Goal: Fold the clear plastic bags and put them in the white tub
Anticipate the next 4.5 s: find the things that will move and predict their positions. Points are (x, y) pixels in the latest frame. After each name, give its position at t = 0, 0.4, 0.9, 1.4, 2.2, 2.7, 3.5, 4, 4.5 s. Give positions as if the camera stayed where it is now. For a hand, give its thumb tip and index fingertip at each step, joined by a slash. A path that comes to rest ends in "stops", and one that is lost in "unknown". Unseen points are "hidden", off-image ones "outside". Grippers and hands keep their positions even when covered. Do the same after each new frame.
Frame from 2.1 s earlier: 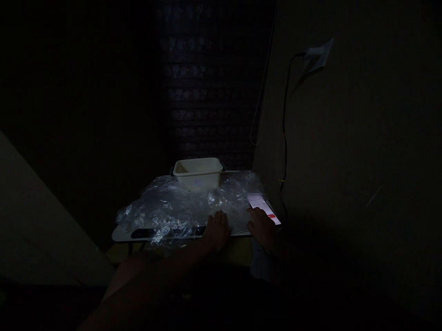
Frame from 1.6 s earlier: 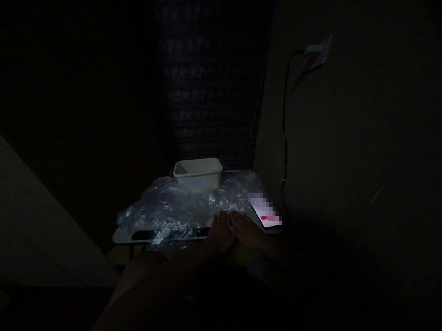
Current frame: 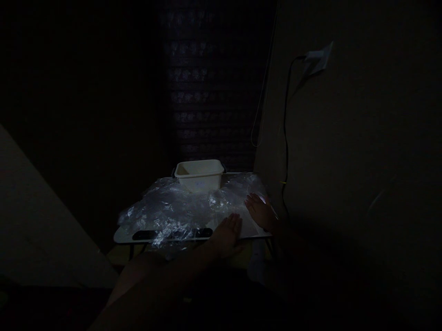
clear plastic bag: (238, 219) (238, 220) (234, 208) (226, 207) (228, 207) (228, 205) (234, 220) (230, 227) (232, 228)
left hand: (244, 247)/(243, 220) (238, 239)/(242, 237) (221, 197)/(225, 197) (216, 200)/(217, 199) (213, 202)/(217, 199) (213, 204)/(215, 200) (217, 217)/(221, 213) (229, 239)/(224, 222) (229, 245)/(226, 223)
right hand: (246, 204)/(244, 200) (252, 202)/(247, 201) (251, 195)/(233, 204) (237, 206)/(236, 205) (243, 204)/(240, 198) (243, 205)/(241, 201) (250, 206)/(244, 205) (233, 222)/(225, 215) (223, 233)/(221, 220)

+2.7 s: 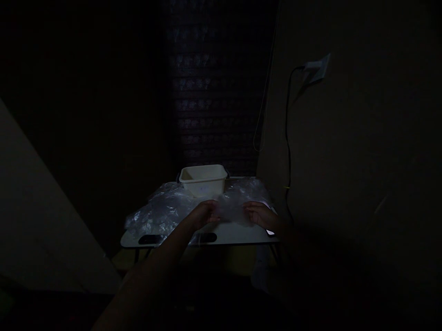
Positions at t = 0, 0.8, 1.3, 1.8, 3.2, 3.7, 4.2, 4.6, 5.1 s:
clear plastic bag: (232, 210) (238, 225) (234, 232) (235, 233) (236, 231) (235, 232) (235, 231) (237, 231) (239, 231)
left hand: (217, 209)/(219, 205) (221, 221)/(225, 218) (233, 244)/(228, 227) (233, 250)/(230, 228) stops
right hand: (247, 210)/(245, 206) (253, 211)/(247, 210) (236, 227)/(229, 219) (227, 238)/(225, 224) (246, 225)/(246, 219) (229, 241)/(225, 226) (240, 233)/(238, 221) (247, 226)/(245, 218) (246, 227)/(252, 245)

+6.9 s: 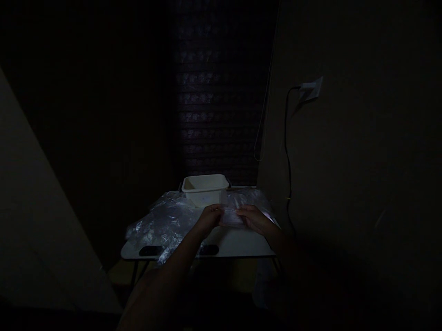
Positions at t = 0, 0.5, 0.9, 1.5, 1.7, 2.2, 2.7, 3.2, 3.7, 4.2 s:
clear plastic bag: (231, 215) (234, 221) (237, 236) (234, 242) stops
left hand: (225, 212)/(227, 211) (223, 223)/(230, 221) (233, 244)/(231, 228) (242, 265)/(239, 238) (242, 265)/(240, 239) (242, 267)/(237, 242) (239, 262)/(235, 237) (232, 255)/(235, 238) stops
right hand: (236, 212)/(238, 213) (246, 212)/(242, 212) (248, 228)/(243, 226) (232, 248)/(229, 234) unknown

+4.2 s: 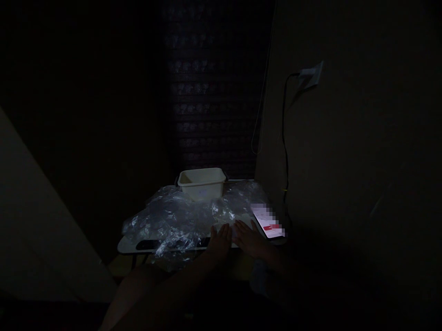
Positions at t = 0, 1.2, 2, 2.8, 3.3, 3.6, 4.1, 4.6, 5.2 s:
left hand: (230, 246)/(232, 230) (229, 228)/(232, 233) (234, 240)/(233, 222) (240, 252)/(238, 233) (239, 255)/(237, 233) (240, 254)/(235, 232) (240, 245)/(237, 228) stops
right hand: (234, 239)/(232, 227) (241, 237)/(235, 222) (245, 223)/(242, 220) (234, 244)/(230, 230) (235, 242)/(233, 229) stops

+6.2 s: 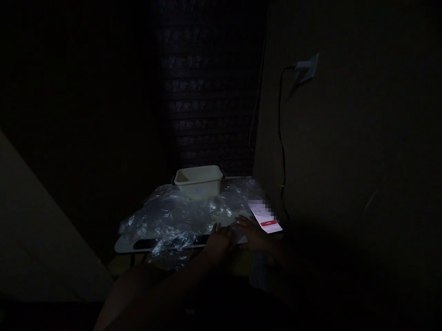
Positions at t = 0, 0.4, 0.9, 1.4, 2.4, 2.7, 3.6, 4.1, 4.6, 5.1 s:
clear plastic bag: (235, 234) (238, 233) (235, 226) (234, 232) (236, 233) (236, 232) (234, 236) (232, 220) (231, 215) (226, 214)
left hand: (234, 246)/(234, 232) (234, 235)/(235, 234) (225, 222)/(224, 217) (238, 251)/(235, 225) (240, 244)/(235, 224) (239, 244)/(235, 224) (232, 243)/(233, 233) (227, 222)/(226, 230) (222, 211)/(221, 215) (217, 211)/(217, 211)
right hand: (240, 250)/(231, 227) (238, 244)/(232, 225) (241, 221)/(238, 213) (239, 248)/(232, 224) (237, 246)/(233, 223) (238, 248)/(233, 223) (237, 251)/(228, 229) (236, 221)/(236, 223) (233, 208)/(233, 211) (225, 209)/(223, 205)

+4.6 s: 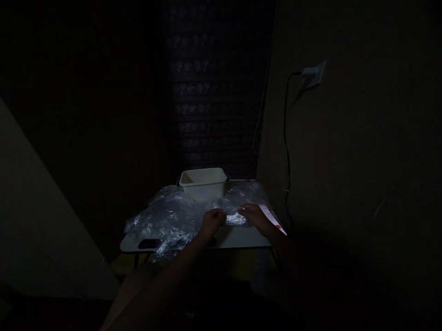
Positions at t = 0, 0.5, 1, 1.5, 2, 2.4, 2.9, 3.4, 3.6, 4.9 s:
clear plastic bag: (235, 218) (230, 217) (221, 218) (213, 184) (202, 178) (198, 193) (198, 196) hidden hidden hidden
left hand: (227, 214)/(226, 217) (221, 213)/(222, 213) (209, 213)/(210, 212) (187, 187)/(187, 180) (184, 201)/(188, 198) (183, 203)/(187, 201) (184, 201)/(187, 200) (185, 192)/(189, 186) (186, 190)/(189, 182) (185, 200)/(187, 195)
right hand: (238, 211)/(237, 214) (229, 211)/(227, 207) (219, 210)/(218, 212) (214, 179)/(213, 181) (204, 173)/(203, 175) (198, 187)/(196, 188) (198, 189)/(197, 188) (206, 181)/(206, 184) (207, 179)/(210, 184) (187, 254)/(185, 252)

